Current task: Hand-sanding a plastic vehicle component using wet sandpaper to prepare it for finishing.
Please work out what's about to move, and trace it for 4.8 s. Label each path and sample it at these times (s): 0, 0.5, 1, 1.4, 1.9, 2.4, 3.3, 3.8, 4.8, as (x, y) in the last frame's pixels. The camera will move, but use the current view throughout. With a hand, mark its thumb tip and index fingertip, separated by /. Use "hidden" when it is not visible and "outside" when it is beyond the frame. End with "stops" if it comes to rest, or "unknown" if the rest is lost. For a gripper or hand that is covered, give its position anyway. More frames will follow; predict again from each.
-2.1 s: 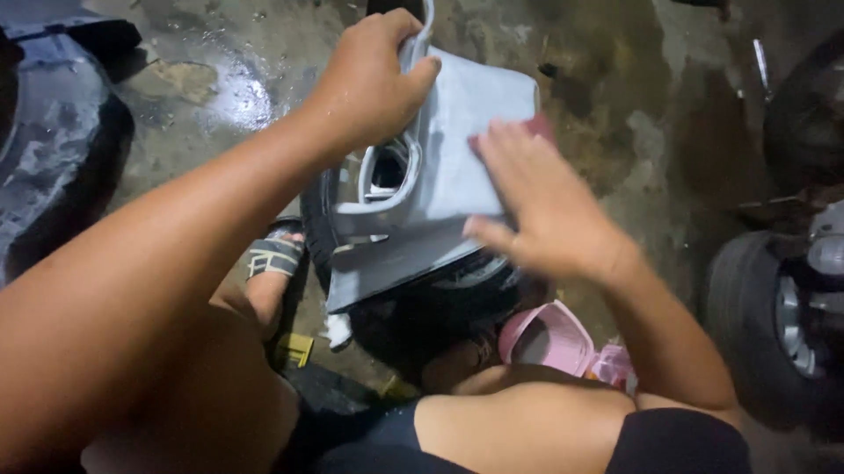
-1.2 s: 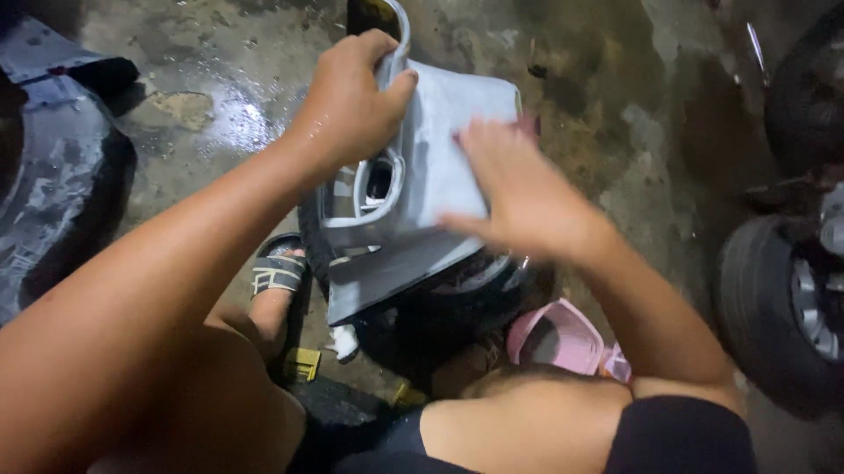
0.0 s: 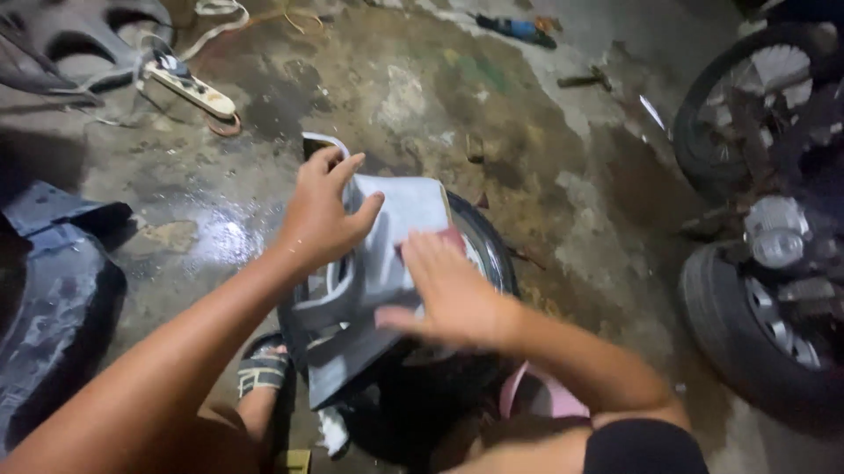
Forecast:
grey plastic vehicle panel: (369, 270) (371, 263) (382, 274) (387, 277) (390, 275) (417, 265) (418, 262) (423, 271) (430, 269)
reddish-brown sandpaper piece: (435, 245) (439, 186) (452, 245) (443, 255) (456, 250) (480, 253) (477, 201) (473, 199) (480, 212)
left hand: (377, 197)/(358, 158) (376, 201)/(365, 174) (367, 201)/(337, 145) (389, 198)/(350, 141) (395, 203)/(364, 148) (428, 185)/(398, 178) (419, 175)/(390, 164) (425, 185)/(398, 175) (435, 192)/(413, 156)
right hand: (385, 326)/(405, 243) (389, 238)/(414, 180) (397, 339)/(421, 249) (389, 354)/(419, 267) (405, 324)/(431, 253) (454, 320)/(458, 250) (446, 250)/(460, 197) (448, 250)/(466, 195) (460, 261)/(475, 206)

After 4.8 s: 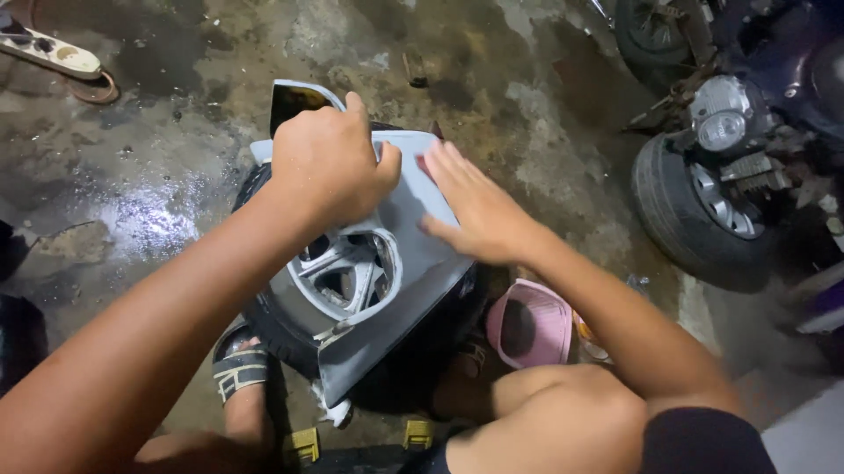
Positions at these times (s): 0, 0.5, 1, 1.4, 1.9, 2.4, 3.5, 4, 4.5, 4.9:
grey plastic vehicle panel: (392, 237) (386, 238) (395, 238) (388, 241) (389, 237) (389, 238) (335, 226) (352, 239) stops
reddish-brown sandpaper piece: (435, 161) (442, 194) (448, 208) (410, 136) (414, 139) (418, 150) (394, 227) (393, 228) (379, 172) (369, 149)
left hand: (380, 149)/(345, 105) (381, 141)/(345, 137) (391, 145)/(349, 139) (382, 152)/(340, 113) (378, 141)/(340, 135) (380, 143)/(343, 128) (293, 125)/(245, 58) (305, 115)/(265, 74) (315, 115)/(278, 78) (308, 117)/(275, 75)
right hand: (423, 222)/(428, 154) (442, 260)/(440, 188) (451, 278)/(446, 202) (403, 187)/(409, 126) (396, 188)/(404, 127) (383, 214)/(380, 144) (366, 281)/(351, 247) (364, 263)/(363, 274) (358, 214)/(341, 171) (344, 184)/(331, 154)

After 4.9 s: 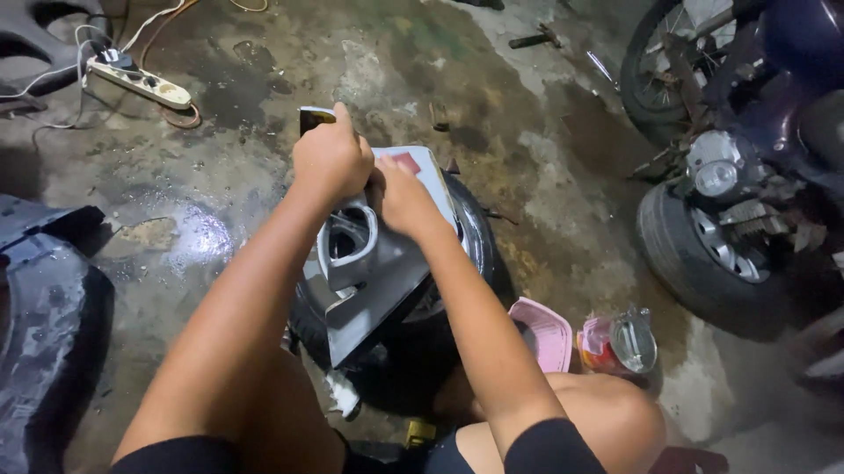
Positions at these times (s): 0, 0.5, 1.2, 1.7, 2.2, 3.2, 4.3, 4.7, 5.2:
reddish-brown sandpaper piece: (400, 166) (404, 197) (404, 170) (417, 218) (419, 217) (401, 160) (408, 188) (419, 216) (411, 182)
left hand: (356, 139)/(336, 110) (355, 140)/(336, 111) (361, 133)/(336, 102) (359, 135)/(335, 105) (364, 139)/(344, 111) (358, 139)/(339, 109) (366, 143)/(348, 112) (366, 145)/(351, 117) (365, 139)/(357, 116)
right hand: (378, 190)/(370, 169) (387, 227)/(390, 226) (373, 192)/(364, 163) (399, 250)/(385, 232) (400, 244)/(387, 238) (382, 200)/(361, 157) (394, 225)/(380, 197) (403, 244)/(390, 237) (395, 215)/(392, 201)

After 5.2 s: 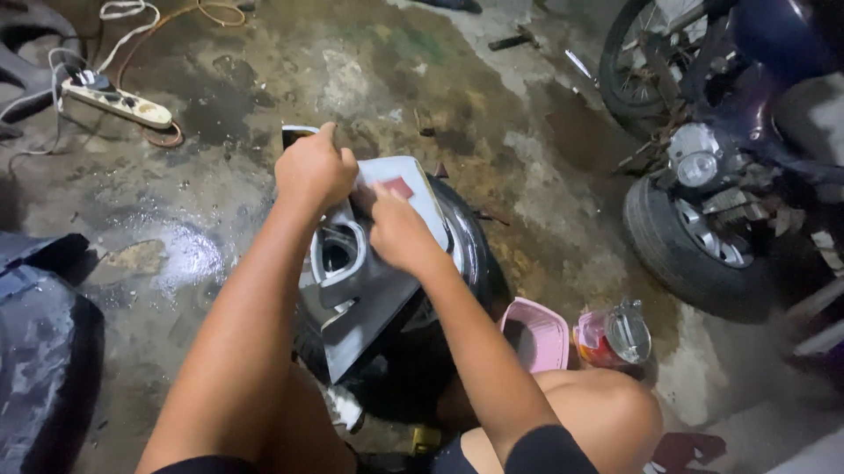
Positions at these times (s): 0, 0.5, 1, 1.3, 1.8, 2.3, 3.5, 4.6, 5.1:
reddish-brown sandpaper piece: (392, 191) (379, 161) (384, 170) (400, 215) (380, 171) (381, 158) (412, 246) (410, 225) (398, 204)
left hand: (341, 152)/(331, 128) (341, 151)/(331, 144) (340, 149)/(327, 132) (338, 152)/(330, 139) (334, 150)/(327, 141) (339, 151)/(327, 152) (341, 150)/(329, 150) (340, 154)/(337, 148) (342, 151)/(328, 149)
right hand: (378, 225)/(374, 211) (350, 191)/(354, 151) (365, 201)/(352, 176) (379, 244)/(369, 232) (361, 210)/(342, 173) (376, 252)/(379, 236) (362, 323)/(376, 251) (358, 306)/(373, 224) (373, 299)/(359, 202)

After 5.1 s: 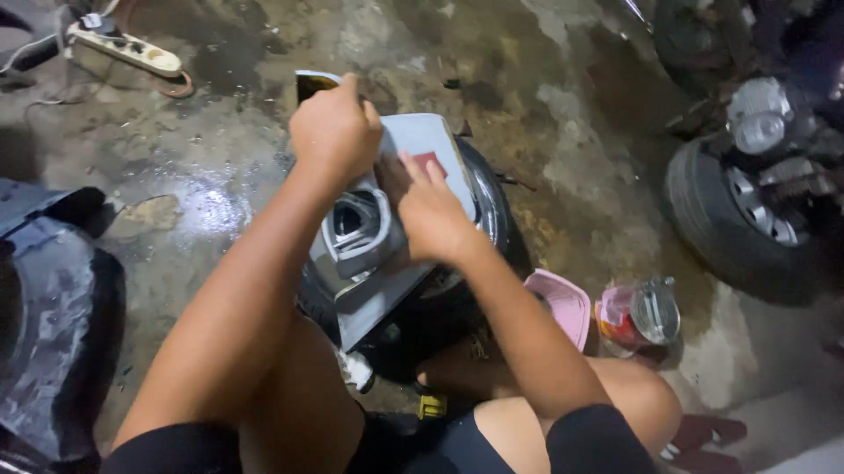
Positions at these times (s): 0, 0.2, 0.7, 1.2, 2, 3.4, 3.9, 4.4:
reddish-brown sandpaper piece: (421, 169) (406, 138) (417, 222) (403, 177) (420, 198) (445, 239) (466, 214) (438, 231)
left hand: (363, 106)/(347, 103) (355, 101)/(342, 101) (354, 104)/(340, 106) (344, 101)/(331, 102) (353, 103)/(340, 106) (366, 106)/(351, 103) stops
right hand: (389, 268)/(378, 164) (401, 218)/(361, 147) (402, 263)/(389, 230) (387, 213)/(372, 197) (392, 233)/(382, 218) (382, 278)/(423, 226) (406, 249)/(435, 195) (366, 310)/(412, 228)

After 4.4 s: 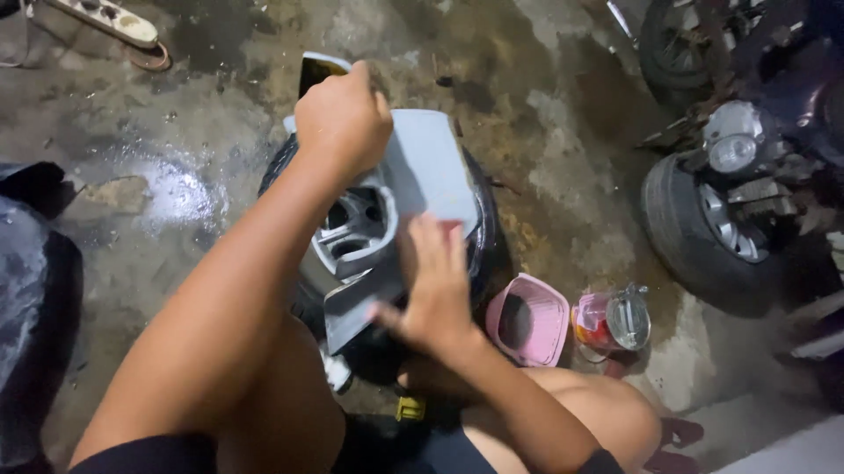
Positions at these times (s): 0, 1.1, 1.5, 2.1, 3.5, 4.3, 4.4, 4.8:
reddish-brown sandpaper piece: (444, 232) (454, 189) (428, 178) (455, 210) (448, 196) (434, 157) (425, 126) (454, 210)
right hand: (366, 310)/(416, 226) (423, 223)/(436, 176) (414, 205)/(417, 168) (420, 253)/(435, 198) (437, 230)/(441, 187) (425, 193)/(433, 148) (415, 152)/(425, 115) (440, 263)/(450, 202)

